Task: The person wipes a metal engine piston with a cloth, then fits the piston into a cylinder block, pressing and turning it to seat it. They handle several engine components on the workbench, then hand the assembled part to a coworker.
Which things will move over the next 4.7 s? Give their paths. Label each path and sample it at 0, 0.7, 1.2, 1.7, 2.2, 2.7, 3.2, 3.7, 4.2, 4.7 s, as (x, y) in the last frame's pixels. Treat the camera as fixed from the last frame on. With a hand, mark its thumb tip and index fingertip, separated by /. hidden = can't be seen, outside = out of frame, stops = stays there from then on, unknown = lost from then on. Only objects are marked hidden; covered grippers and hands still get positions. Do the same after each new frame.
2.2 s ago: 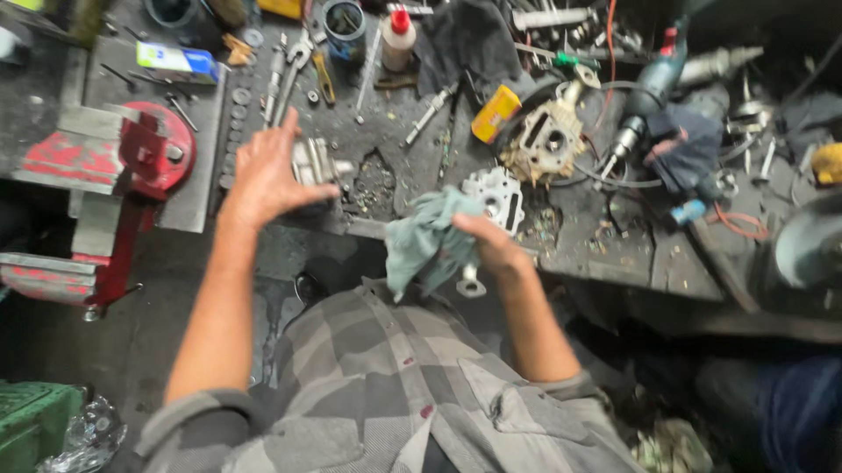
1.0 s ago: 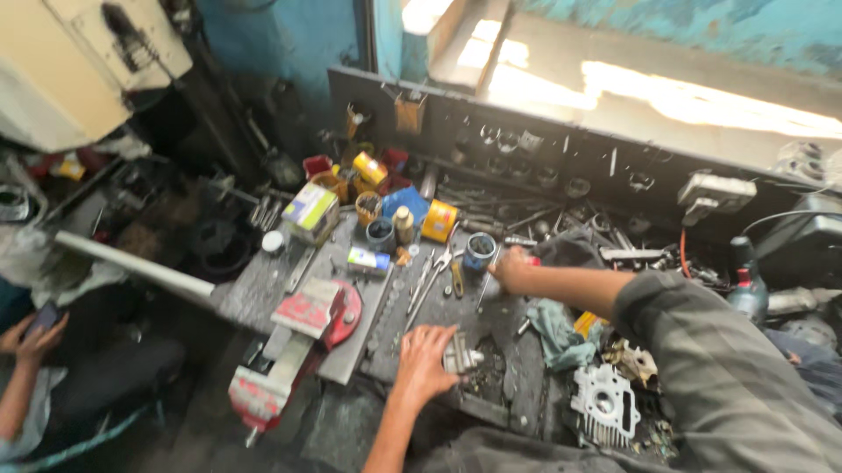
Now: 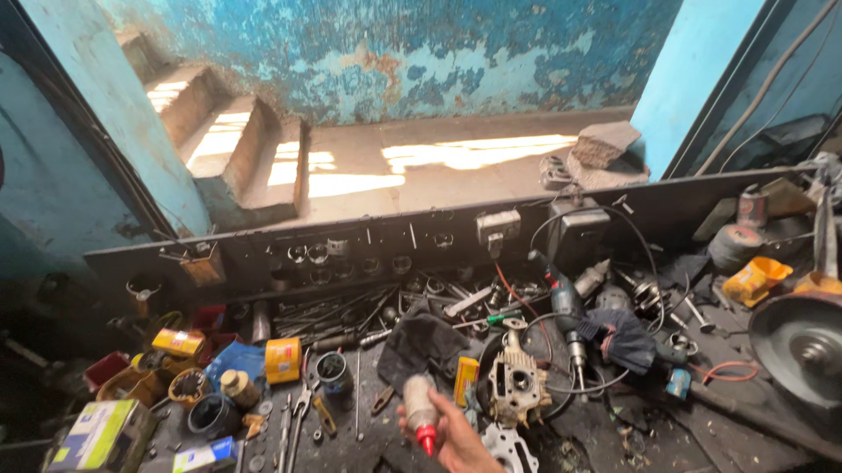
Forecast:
finned metal cylinder block: hidden (329, 469) (320, 464) (322, 464) (283, 465) outside outside outside (195, 447) (208, 438)
oil bottle with red nozzle: (421, 409) (315, 442) (328, 439) (333, 444) (368, 403) (354, 367) (331, 383) (296, 408) stops
left hand: (347, 459)/(328, 422) (311, 472)/(304, 442) outside/(292, 441) (306, 472)/(293, 444) outside/(240, 452) outside outside outside (256, 455)/(162, 435) (258, 447)/(176, 429)
right hand: (434, 391)/(413, 391) (335, 463)/(344, 403) (349, 465)/(357, 398) outside/(361, 395) (378, 437)/(372, 363) (340, 404)/(311, 393) (335, 402)/(314, 400) outside/(211, 465) outside/(269, 469) outside/(257, 462)

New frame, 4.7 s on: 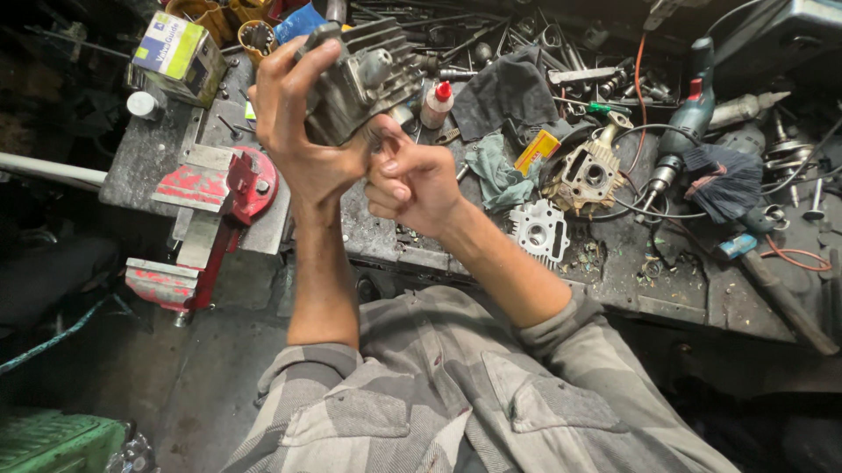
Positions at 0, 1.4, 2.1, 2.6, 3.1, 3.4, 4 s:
finned metal cylinder block: (358, 79) (341, 71) (356, 70) (340, 72) (347, 69) (336, 65) (349, 263)
left hand: (402, 116)/(326, 49) (387, 111)/(294, 53) (391, 112)/(307, 48) (379, 101)/(287, 60) (371, 120)/(268, 66) (352, 123)/(249, 62) (278, 204)/(360, 189)
right hand: (393, 169)/(388, 136) (383, 150)/(370, 117) (381, 152)/(384, 129) (393, 157)/(386, 108) (375, 181)/(367, 114) (396, 185)/(382, 120) (459, 307)/(397, 265)

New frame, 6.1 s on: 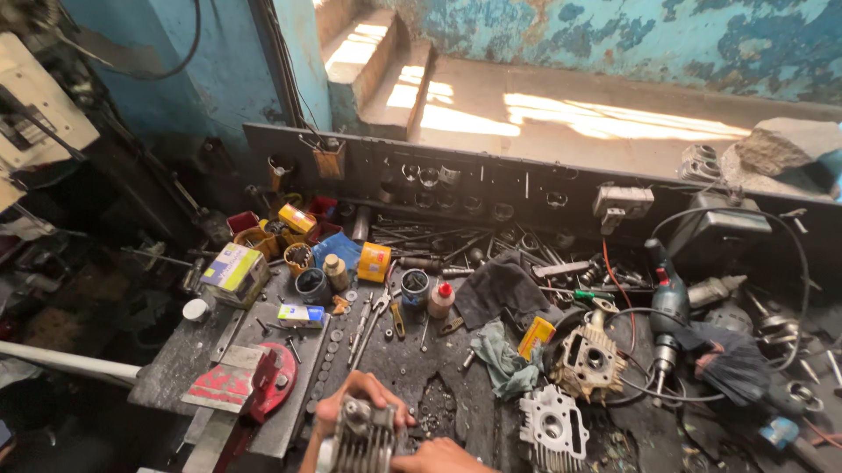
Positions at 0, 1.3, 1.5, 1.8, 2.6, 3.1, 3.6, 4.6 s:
light green cloth: (503, 359) (503, 359) (503, 359) (486, 347) (440, 370) (426, 349) (430, 374) (402, 406)
finned metal cylinder block: (360, 441) (383, 403) (382, 401) (368, 407) hidden hidden hidden (361, 406)
left hand: (324, 413)/(381, 407) (398, 429)/(391, 386) (394, 428)/(390, 382) (370, 414)/(359, 385) (408, 351)/(414, 341) (417, 355)/(422, 343) (403, 355)/(409, 342) (381, 385)/(398, 368)
right hand: outside/(380, 472) (456, 442)/(448, 401) (490, 403)/(479, 358) (505, 371)/(490, 340) (428, 400)/(416, 363) (400, 456)/(408, 410) outside/(382, 448) (460, 402)/(449, 382)

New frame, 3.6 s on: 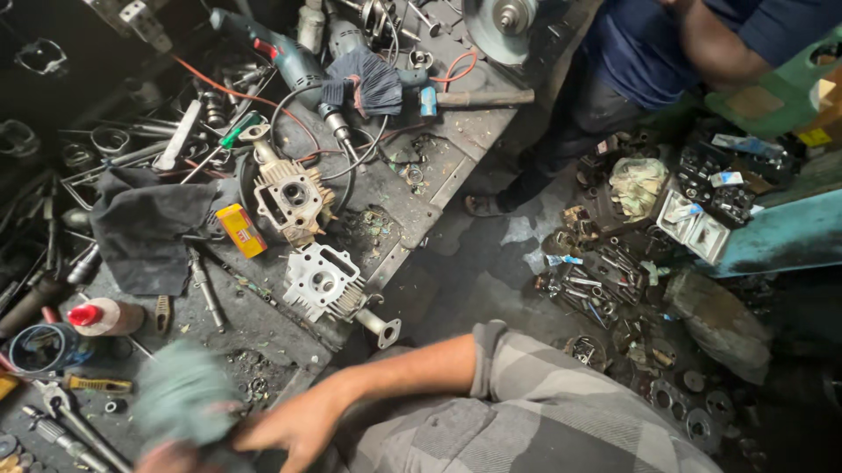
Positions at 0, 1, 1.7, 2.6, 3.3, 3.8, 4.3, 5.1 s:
light green cloth: (184, 394) outside outside outside outside outside outside outside
left hand: (123, 438)/(117, 411) outside/(135, 457) outside outside outside outside outside outside
right hand: outside/(244, 462) (234, 382)/(209, 374) (266, 403)/(253, 420) outside outside outside outside outside

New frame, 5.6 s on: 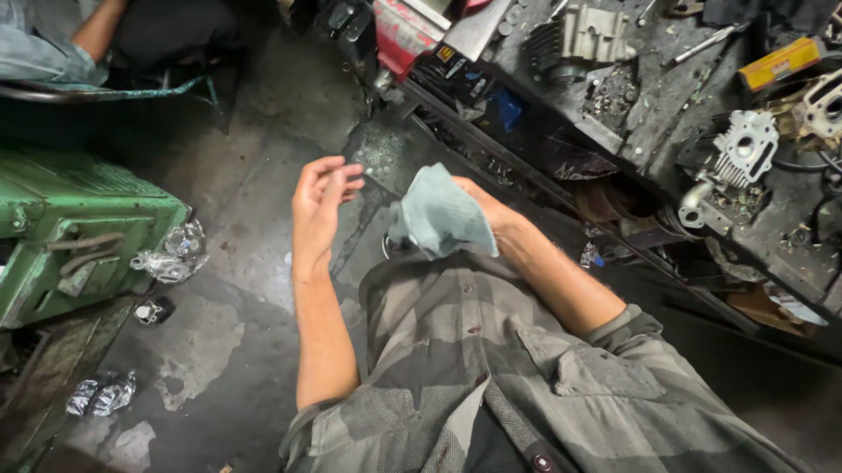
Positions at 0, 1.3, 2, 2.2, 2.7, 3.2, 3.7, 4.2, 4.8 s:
light green cloth: (442, 213) (378, 26) (375, 69) (347, 34) outside outside (383, 30) (379, 5) (366, 40)
silver metal piston: outside outside outside outside outside outside outside outside (366, 9)
left hand: (340, 174)/(342, 161) outside outside outside outside outside (346, 20)/outside (361, 23)/outside (347, 16)/outside
right hand: (434, 205)/(418, 195) (371, 30)/(340, 6) (370, 87)/(384, 55) (335, 41)/(348, 20) outside outside (363, 11)/(394, 15) outside (385, 19)/(390, 8)

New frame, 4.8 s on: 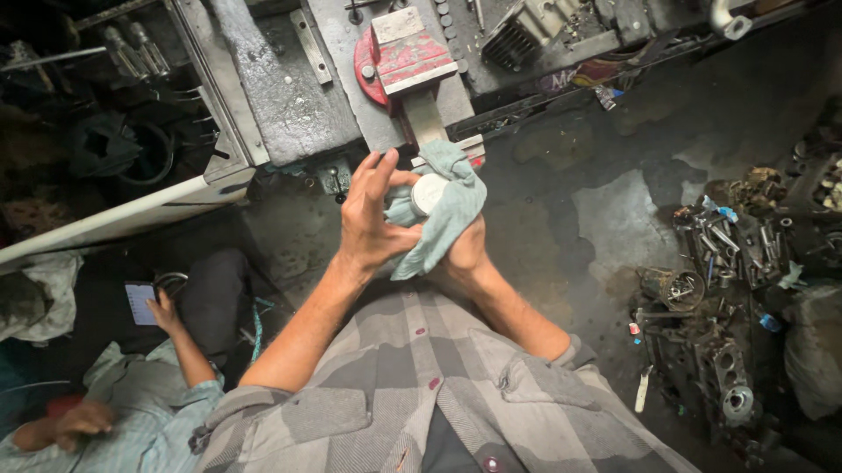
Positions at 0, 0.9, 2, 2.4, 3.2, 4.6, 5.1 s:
light green cloth: (447, 210) (443, 193) (429, 193) (428, 188) (413, 218) (404, 211) (425, 182)
silver metal piston: (429, 194) (372, 177) (395, 205) (343, 182) (384, 235) (330, 158) (361, 179)
left hand: (429, 215)/(390, 154) (376, 201)/(334, 142) (402, 225)/(381, 166) (355, 201)/(294, 130) (395, 215)/(415, 198) (367, 176)/(288, 133) (360, 199)/(365, 147)
right hand: (451, 188)/(429, 171) (474, 177)/(435, 141) (436, 177)/(418, 167) (451, 191)/(410, 176) (384, 232)/(398, 211) (402, 236)/(394, 229) (405, 218)/(406, 185)

